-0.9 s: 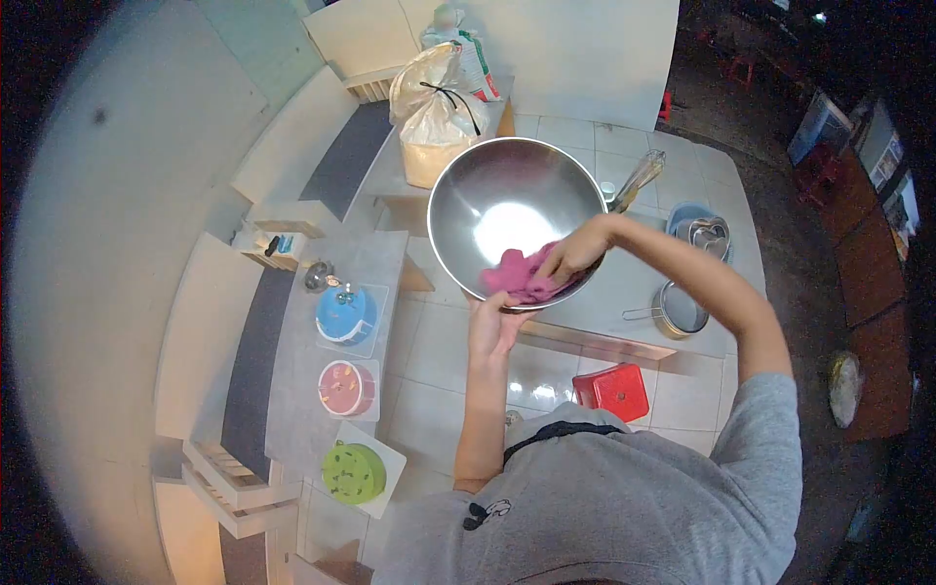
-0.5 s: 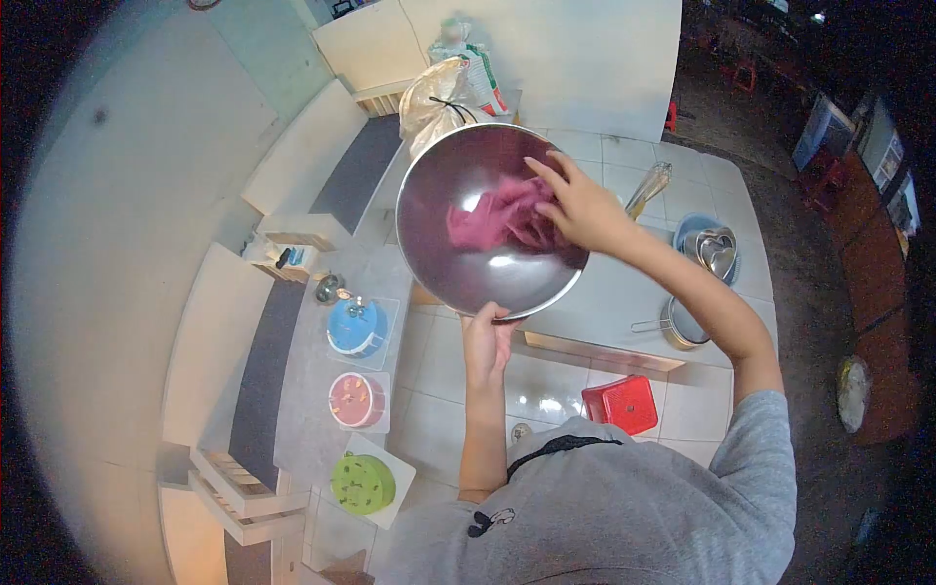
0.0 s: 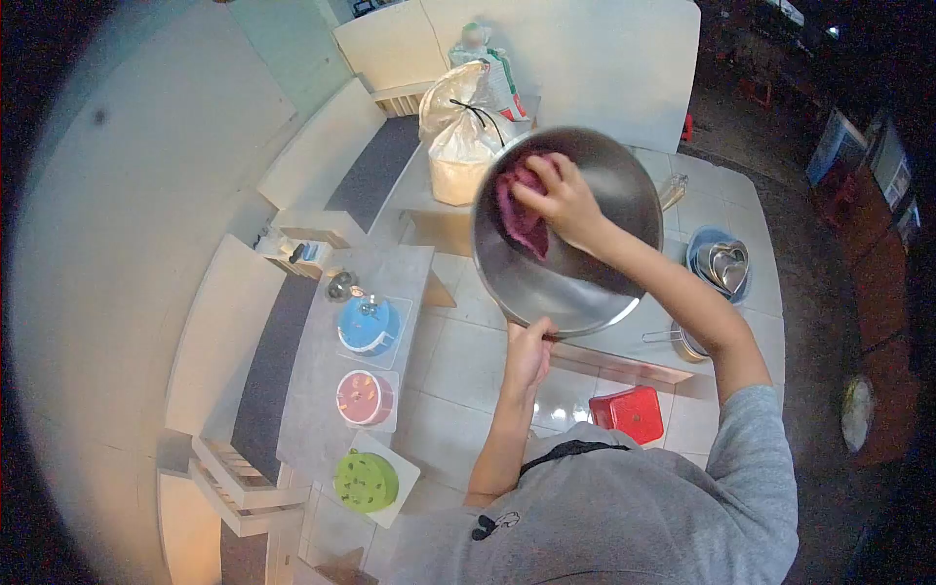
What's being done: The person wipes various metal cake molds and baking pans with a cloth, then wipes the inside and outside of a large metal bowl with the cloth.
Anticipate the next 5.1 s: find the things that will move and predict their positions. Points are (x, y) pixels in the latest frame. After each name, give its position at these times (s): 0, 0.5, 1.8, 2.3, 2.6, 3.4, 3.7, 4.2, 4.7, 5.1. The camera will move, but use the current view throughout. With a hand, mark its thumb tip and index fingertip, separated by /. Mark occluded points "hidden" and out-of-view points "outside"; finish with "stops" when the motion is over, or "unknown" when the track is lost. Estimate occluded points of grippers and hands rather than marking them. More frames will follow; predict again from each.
large metal bowl: (566, 231) (527, 224) (514, 236) (543, 243) (503, 242) (534, 221) (544, 212) (537, 217) (535, 220) (515, 224)
pink cloth: (522, 209) (547, 234) (480, 267) (512, 208) (563, 145) (509, 266) (492, 209) (486, 187) (515, 196) (446, 276)
left hand: (551, 326)/(529, 287) (530, 311)/(513, 281) (523, 322)/(512, 302) (540, 317)/(509, 285) (511, 315)/(499, 290) (537, 294)/(524, 270) (550, 296)/(540, 273) (538, 303)/(515, 275) (534, 315)/(517, 283) (529, 312)/(522, 291)
right hand: (531, 209)/(515, 191) (567, 209)/(542, 192) (488, 269)/(464, 257) (489, 215)/(485, 201) (585, 137)/(560, 126) (545, 274)/(524, 264) (516, 214)/(495, 194) (515, 214)/(499, 191) (533, 221)/(522, 188) (462, 277)/(443, 248)

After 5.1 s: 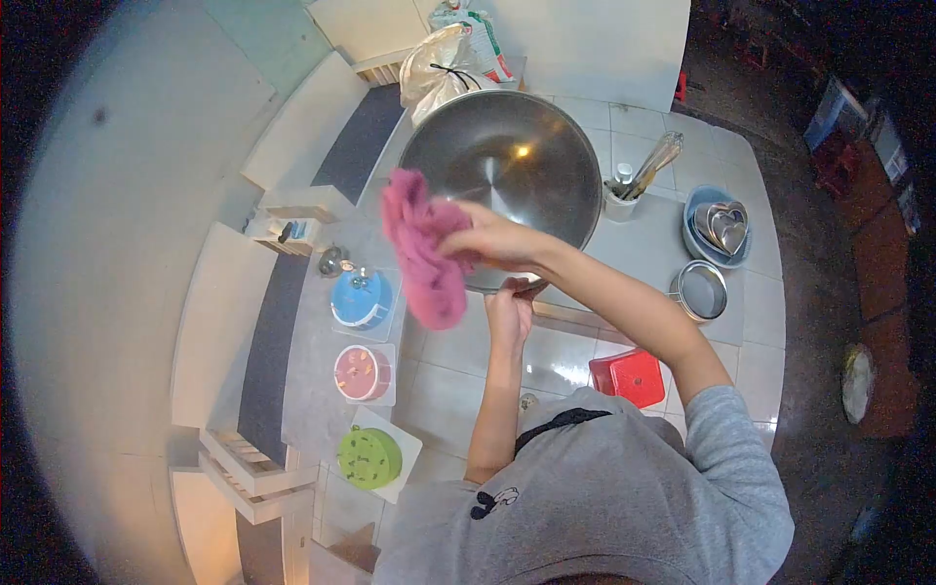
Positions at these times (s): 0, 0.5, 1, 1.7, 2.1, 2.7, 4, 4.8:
large metal bowl: (500, 187) (524, 199) (516, 195) (507, 219) (491, 261) (472, 275) (446, 246) (510, 217)
pink cloth: (424, 249) (461, 188) (519, 207) (516, 242) (467, 296) (462, 357) (548, 182) (502, 279)
left hand: (519, 280)/(511, 258) (528, 288)/(516, 262) (528, 285)/(508, 254) (480, 278)/(472, 249) (421, 251)/(421, 243) (409, 262)/(409, 235) (419, 264)/(410, 229) (441, 221)/(424, 184)
right hand: (442, 248)/(420, 218) (446, 195)/(449, 173) (507, 190)/(514, 176) (537, 224)/(499, 196) (478, 290)/(457, 246) (470, 357)/(444, 333) (496, 193)/(474, 183) (516, 268)/(490, 253)

